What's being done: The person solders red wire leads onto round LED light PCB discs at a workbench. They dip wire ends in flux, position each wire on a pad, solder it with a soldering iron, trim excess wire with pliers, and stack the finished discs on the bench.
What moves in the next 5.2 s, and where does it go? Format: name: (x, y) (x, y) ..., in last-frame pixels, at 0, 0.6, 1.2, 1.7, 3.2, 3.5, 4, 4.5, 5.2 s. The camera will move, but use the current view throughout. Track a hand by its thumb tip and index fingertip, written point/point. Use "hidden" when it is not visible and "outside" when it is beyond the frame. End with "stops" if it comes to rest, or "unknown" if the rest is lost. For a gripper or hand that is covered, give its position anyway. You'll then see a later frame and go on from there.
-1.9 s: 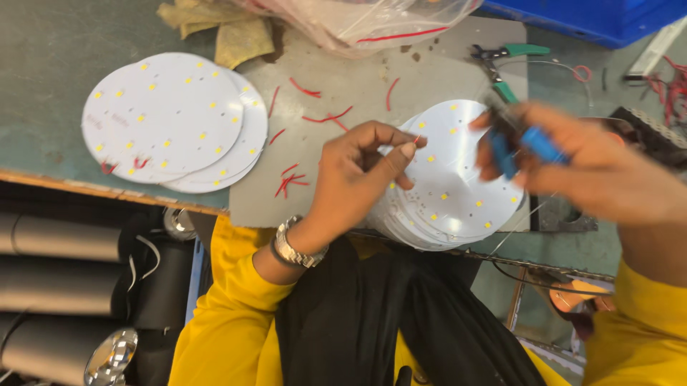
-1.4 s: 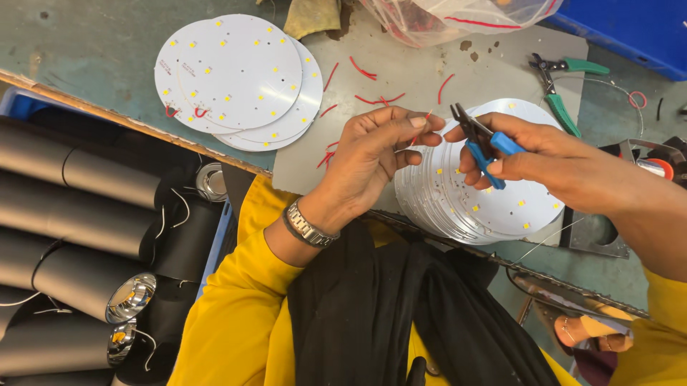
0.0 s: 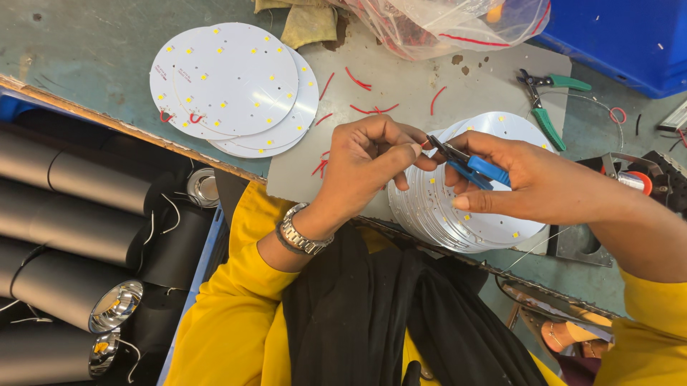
blue-handled cutting pliers: (462, 164) (460, 167) (462, 168) (462, 169) (470, 94) stops
short red wire lead: (423, 144) (420, 145) (419, 147) (417, 148) hidden hidden (473, 222) (543, 231) (534, 226)
small round tin of flux: hidden hidden hidden hidden hidden (533, 216) (551, 233) (557, 241) (541, 230)
left hand: (409, 145)/(407, 153) (409, 145)/(404, 155) (409, 148)/(405, 155) (407, 148)/(406, 154) (390, 135)/(394, 138) (382, 161)/(379, 154) (462, 220)/(470, 205) (524, 235)/(538, 225) (515, 230)/(527, 219)
right hand: (457, 208)/(433, 164) (448, 218)/(431, 168) (450, 221)/(444, 179) (452, 219)/(447, 180) (505, 100)/(516, 59) (548, 225)/(585, 195) (514, 239)/(587, 228) (512, 246)/(636, 257) (498, 243)/(621, 243)

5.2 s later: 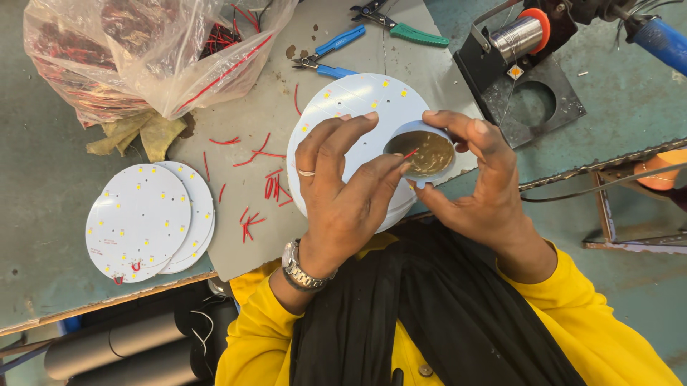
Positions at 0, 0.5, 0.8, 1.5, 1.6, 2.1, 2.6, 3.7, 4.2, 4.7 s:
short red wire lead: (411, 153) (392, 152) (318, 162) (340, 189) (341, 188) (344, 187) (346, 185) (344, 185) (344, 187) (333, 203)
small round tin of flux: (420, 152) (455, 123) (470, 112) hidden hidden hidden hidden hidden hidden (451, 79)
blue-handled soldering iron: (653, 36) (653, 36) hidden hidden hidden hidden hidden (528, 150) (544, 121) (544, 134)
left hand: (403, 168)/(395, 155) (384, 163)/(374, 154) (317, 170)/(306, 165) (339, 197)/(327, 194) (340, 196)/(328, 194) (344, 195)/(332, 193) (346, 193)/(335, 189) (348, 194)/(332, 188) (345, 195)/(333, 189) (323, 207)/(318, 204)
right hand: (415, 181)/(476, 120) (448, 156)/(505, 95) (455, 136)/(514, 69) (625, 82)/(623, 73) (645, 77)/(637, 74) (652, 42)/(641, 54) unknown

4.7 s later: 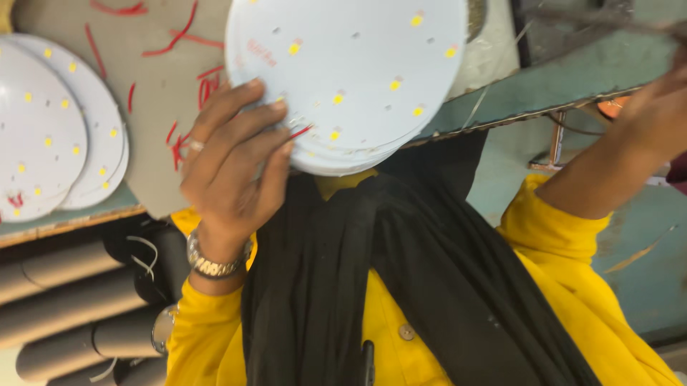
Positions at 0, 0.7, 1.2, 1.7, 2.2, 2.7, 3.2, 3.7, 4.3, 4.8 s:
short red wire lead: (301, 132) (275, 133) (274, 134) (274, 134) (277, 134) stops
blue-handled soldering iron: (573, 57) (564, 77) (600, 61) (546, 69) (581, 78) (577, 51) (574, 42) (571, 40) (545, 61) (546, 58)
left hand: (286, 136)/(280, 133) (266, 134)/(262, 135) (267, 135)/(259, 136) (266, 135)/(259, 138) (270, 135)/(261, 137) (275, 135)/(263, 138) stops

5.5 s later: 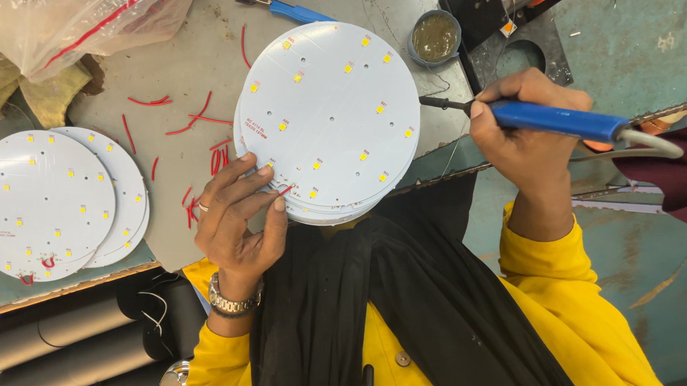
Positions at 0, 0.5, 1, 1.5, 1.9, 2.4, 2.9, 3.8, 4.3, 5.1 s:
short red wire lead: (286, 191) (288, 190) (287, 190) (281, 191) (282, 189) (274, 195) (274, 195) (277, 190) (288, 172) (295, 174)
blue-handled soldering iron: (513, 114) (500, 129) (614, 98) (600, 93) (657, 82) (496, 141) (493, 141) (593, 77) (477, 116) (497, 115)
left hand: (280, 193)/(271, 195) (281, 192)/(274, 193) (280, 190)/(272, 192) (273, 193)/(267, 194) (275, 190)/(265, 192) (267, 193)/(259, 197) (267, 193)/(259, 197) (273, 194)/(265, 190) (289, 180)/(274, 177) (288, 179)/(277, 173)
right hand: (473, 101)/(489, 103) (458, 116)/(479, 117) (596, 77)/(596, 88) (630, 69)/(602, 85) (666, 63)/(636, 81) (464, 123)/(479, 123) (459, 122)/(475, 123) (621, 62)/(586, 80) (472, 107)/(482, 98) (492, 110)/(514, 87)

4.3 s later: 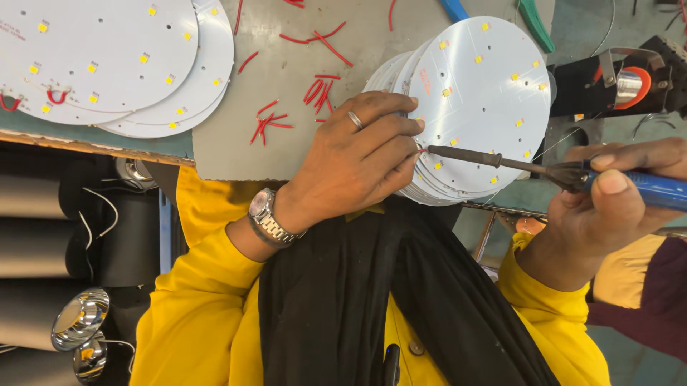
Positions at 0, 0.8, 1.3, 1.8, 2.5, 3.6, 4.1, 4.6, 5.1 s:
short red wire lead: (420, 148) (425, 153) hidden hidden hidden (419, 161) (406, 157) (397, 168) (376, 151)
small round tin of flux: (552, 86) (552, 86) (552, 86) (552, 86) (552, 86) (552, 86) (552, 86) (552, 86) (539, 103)
blue-handled soldering iron: (601, 180) (605, 186) (591, 194) (613, 186) (591, 183) (566, 167) (582, 168) (554, 115) (547, 101)
round white LED PCB disc: (480, 105) (480, 105) (480, 105) (480, 105) (480, 105) (480, 105) (480, 105) (482, 123) (472, 125)
left hand: (414, 155)/(407, 146) (411, 154)/(413, 144) (405, 157)/(404, 149) (405, 160)/(405, 151) (410, 151)/(407, 146) (399, 177)/(406, 137) (388, 168)/(395, 153) (384, 180)/(388, 168) (372, 152)/(368, 148)
right hand: (598, 172)/(616, 170) (618, 181)/(620, 172) (588, 194)/(606, 183) (619, 183)/(619, 176) (595, 181)/(602, 171) (543, 176)/(560, 152) (553, 174)/(579, 156) (516, 136)/(551, 106) (503, 120)/(546, 92)

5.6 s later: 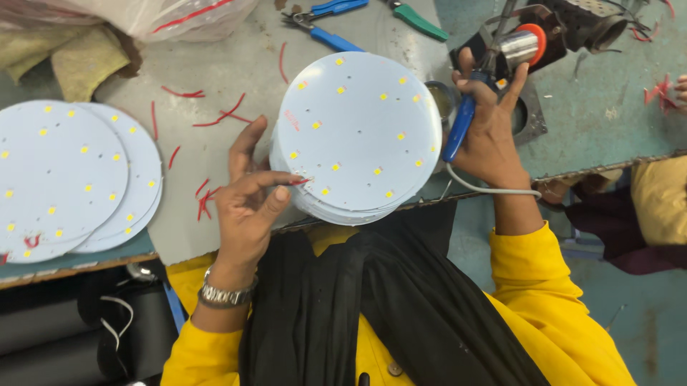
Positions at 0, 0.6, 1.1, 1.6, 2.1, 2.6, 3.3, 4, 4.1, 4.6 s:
short red wire lead: (299, 181) (324, 166) (337, 172) hidden hidden hidden hidden (340, 162) (340, 162) (335, 170)
small round tin of flux: (439, 102) (508, 96) (348, 140) (322, 168) (328, 174) (317, 179) (312, 184) (522, 79) (509, 84) (368, 144)
blue-handled soldering iron: (472, 96) (579, 133) (478, 87) (444, 156) (447, 168) (439, 174) (436, 182) (579, 132) (565, 126) (485, 145)
round white LED PCB disc: (359, 131) (371, 116) (366, 110) stops
left hand: (293, 190)/(298, 178) (315, 176)/(318, 166) (334, 181)/(326, 178) (340, 171)/(326, 173) (337, 167)/(315, 155) (338, 164)/(297, 122) (337, 165)/(296, 123) (333, 169)/(294, 123) (332, 171)/(294, 122) (324, 173)/(291, 124)
right hand: (437, 123)/(464, 86) (496, 117)/(584, 86) (395, 156)/(472, 101) (376, 177)/(407, 173) (400, 196)/(402, 167) (388, 197)/(389, 185) (380, 193)/(391, 202) (509, 102)/(539, 82) (503, 107)/(547, 96) (408, 173)/(459, 121)

